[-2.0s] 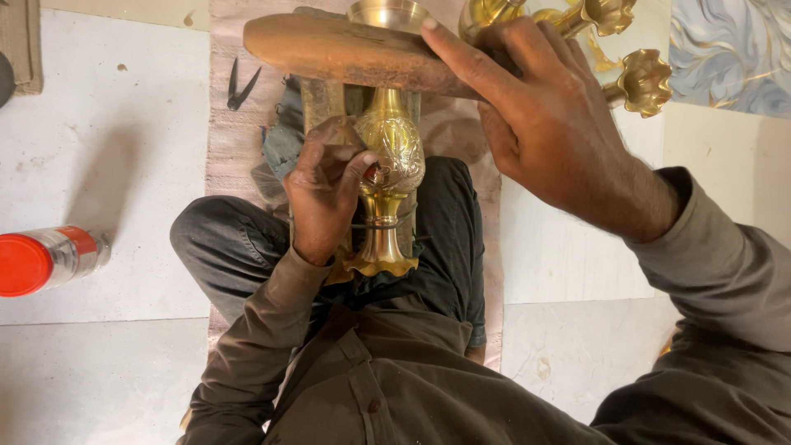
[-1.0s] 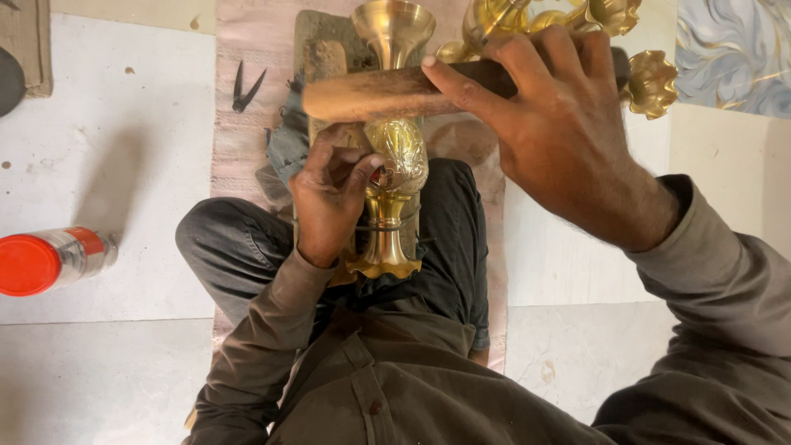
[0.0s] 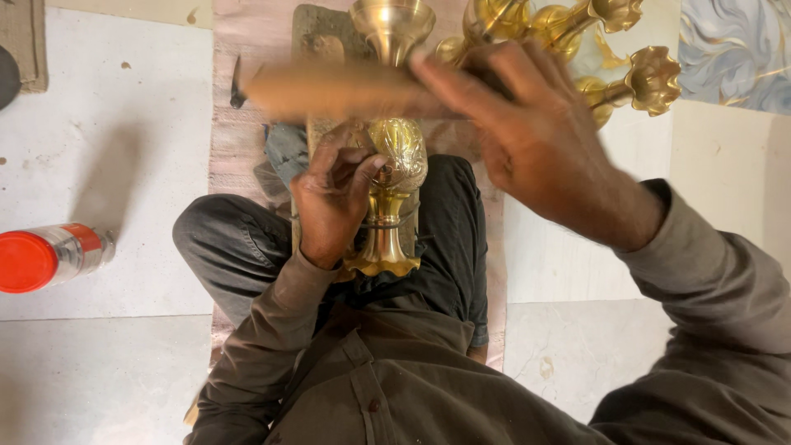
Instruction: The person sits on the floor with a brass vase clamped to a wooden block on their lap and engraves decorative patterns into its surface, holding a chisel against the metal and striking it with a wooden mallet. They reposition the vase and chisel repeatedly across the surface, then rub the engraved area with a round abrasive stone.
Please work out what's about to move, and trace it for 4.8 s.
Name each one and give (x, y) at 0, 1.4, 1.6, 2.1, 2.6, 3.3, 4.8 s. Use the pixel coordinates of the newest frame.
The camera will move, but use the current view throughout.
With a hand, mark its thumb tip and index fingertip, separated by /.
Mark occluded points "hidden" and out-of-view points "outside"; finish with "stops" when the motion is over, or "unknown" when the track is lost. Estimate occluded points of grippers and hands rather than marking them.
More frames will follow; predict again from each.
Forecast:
wooden mallet stick: (402, 93) (448, 148) (453, 150) (465, 118) (446, 99) (488, 136) (458, 121)
small metal chisel: (376, 171) (377, 172) (391, 169) (394, 159) (393, 157) (395, 160) (400, 159)
engraved brass vase: (395, 148) (397, 147) (403, 150) (425, 161) stops
left hand: (379, 161)/(355, 122) (371, 162)/(346, 121) (395, 168)/(381, 130) (395, 164)/(381, 131) (393, 166)/(380, 133) (396, 168)/(388, 142) (399, 168)/(392, 134)
right hand: (480, 99)/(431, 73) (483, 196)/(483, 146) (483, 198)/(487, 152) (518, 154)/(504, 113) (530, 136)/(501, 97) (518, 142)/(479, 120) (517, 161)/(513, 107)

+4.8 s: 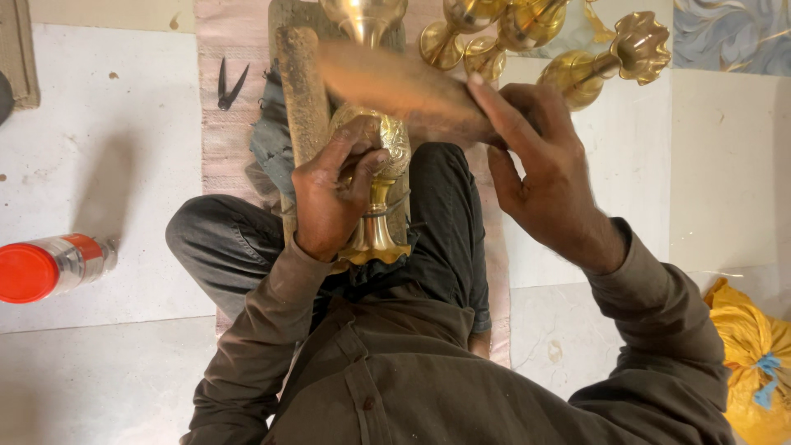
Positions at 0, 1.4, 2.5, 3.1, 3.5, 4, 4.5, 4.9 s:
wooden mallet stick: (430, 101) (453, 119) (435, 107) (447, 118) (467, 78) (451, 96) (446, 105) (452, 93)
right hand: (495, 139)/(481, 82) (500, 129)/(460, 101) (502, 126)/(486, 92) (504, 133)/(466, 102) (497, 140)/(514, 73) (497, 142)/(500, 84) (507, 139)/(492, 95) (496, 140)/(501, 76)

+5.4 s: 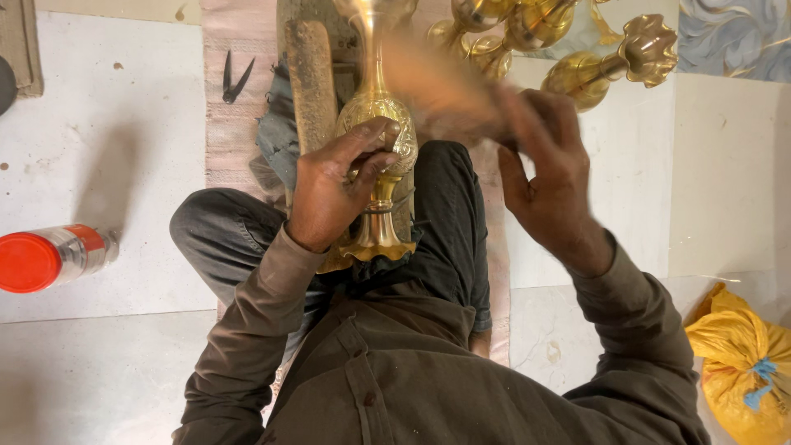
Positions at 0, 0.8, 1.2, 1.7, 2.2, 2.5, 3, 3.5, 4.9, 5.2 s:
wooden mallet stick: (457, 96) (445, 123) (445, 124) (449, 116) (448, 118) (470, 96) (458, 103) (448, 125) (449, 128) (473, 116)
left hand: (383, 157)/(385, 118) (380, 157)/(387, 130) (386, 159)/(387, 133) (390, 156)/(387, 133) (388, 156)/(390, 121) (390, 157)/(392, 126) (392, 158)/(390, 133) (389, 163)/(391, 139) (390, 165)/(395, 143) (386, 165)/(396, 129)
right hand: (503, 140)/(502, 88) (498, 137)/(473, 105) (497, 138)/(466, 110) (506, 139)/(483, 104) (497, 153)/(493, 101) (497, 151)/(520, 91) (501, 155)/(500, 101) (503, 150)/(475, 116) (504, 149)/(483, 120) (502, 155)/(516, 106)

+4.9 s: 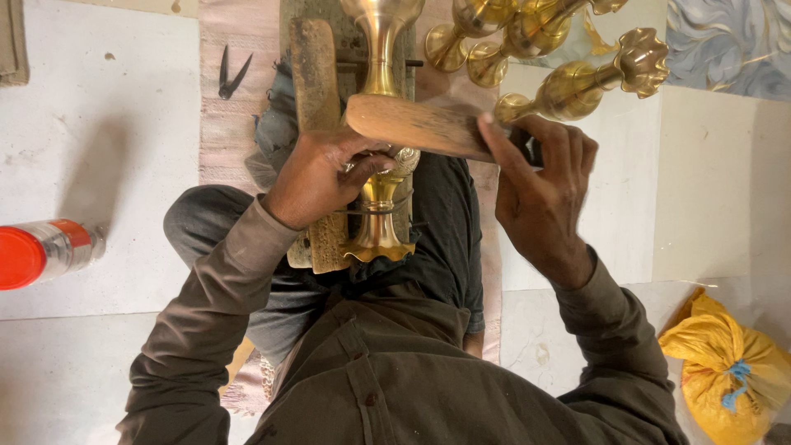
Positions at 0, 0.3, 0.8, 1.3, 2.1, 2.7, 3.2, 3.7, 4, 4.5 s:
wooden mallet stick: (451, 132) (476, 121) (496, 121) (476, 124) (448, 152) (467, 132) (487, 127) (515, 123) (476, 130) (463, 132)
right hand: (504, 154)/(485, 125) (502, 160)/(519, 113) (496, 165)/(530, 117) (493, 164)/(508, 118) (492, 165)/(484, 136) (492, 169)/(490, 130) (499, 164)/(524, 118) (502, 164)/(545, 117) (489, 166)/(511, 121) (493, 170)/(483, 142)

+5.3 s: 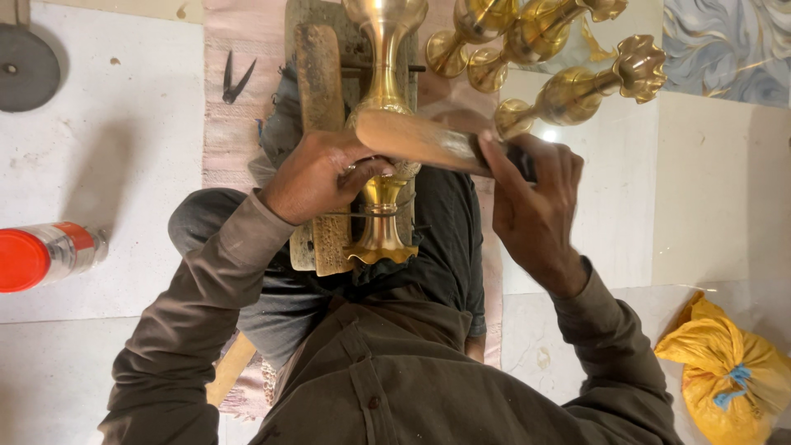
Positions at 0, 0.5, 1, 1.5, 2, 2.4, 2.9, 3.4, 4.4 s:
wooden mallet stick: (451, 148) (477, 142) (465, 152) (532, 142) (515, 145) (494, 166) (538, 146) (517, 153) (468, 157)
right hand: (496, 174)/(485, 146) (510, 172)/(513, 130) (515, 177)/(504, 143) (520, 180)/(557, 137) (525, 187)/(552, 145) (519, 180)/(530, 148) (522, 186)/(562, 146) (523, 190)/(549, 147) (518, 181)/(502, 154)

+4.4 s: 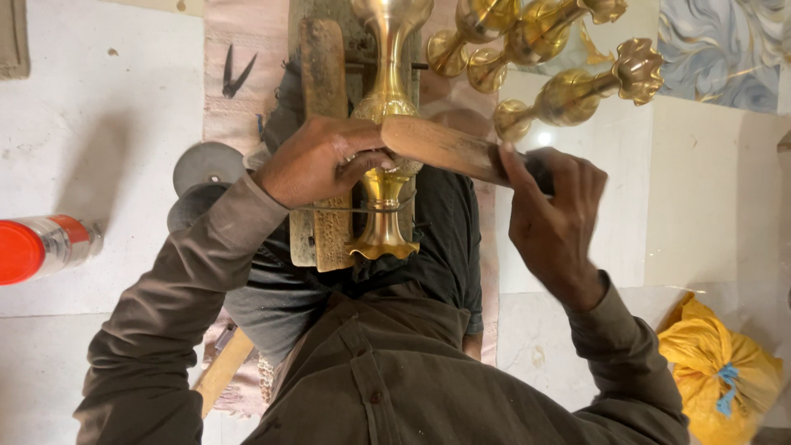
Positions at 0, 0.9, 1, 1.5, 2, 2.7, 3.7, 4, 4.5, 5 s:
wooden mallet stick: (470, 155) (489, 152) (477, 161) (488, 165) (493, 162) (484, 138) (484, 211) (482, 214) (486, 215) (492, 219)
small metal chisel: hidden (395, 152) (395, 152) (395, 154) (395, 152) (344, 108) (156, 174) (167, 168) (111, 83) (306, 109)
round grey abrasive stone: (210, 173) (210, 173) (210, 173) (210, 173) (210, 173) (210, 173) (210, 173) (215, 175) (154, 74) (382, 140)
left hand: (387, 166)/(405, 142) (382, 165)/(405, 135) (386, 165)/(406, 142) (384, 168)/(405, 141) (383, 166)/(404, 136) (349, 116)/(345, 71) (223, 159)/(166, 150) (237, 169)/(182, 166) (142, 61)/(115, 100) (332, 108)/(326, 124)
right hand: (518, 179)/(504, 152) (520, 184)/(518, 147) (522, 183)/(512, 151) (516, 179)/(526, 148) (515, 176)/(528, 142) (498, 187)/(517, 145) (479, 221)/(499, 200) (476, 224)/(498, 209) (467, 180)/(480, 157) (419, 161)/(439, 120)

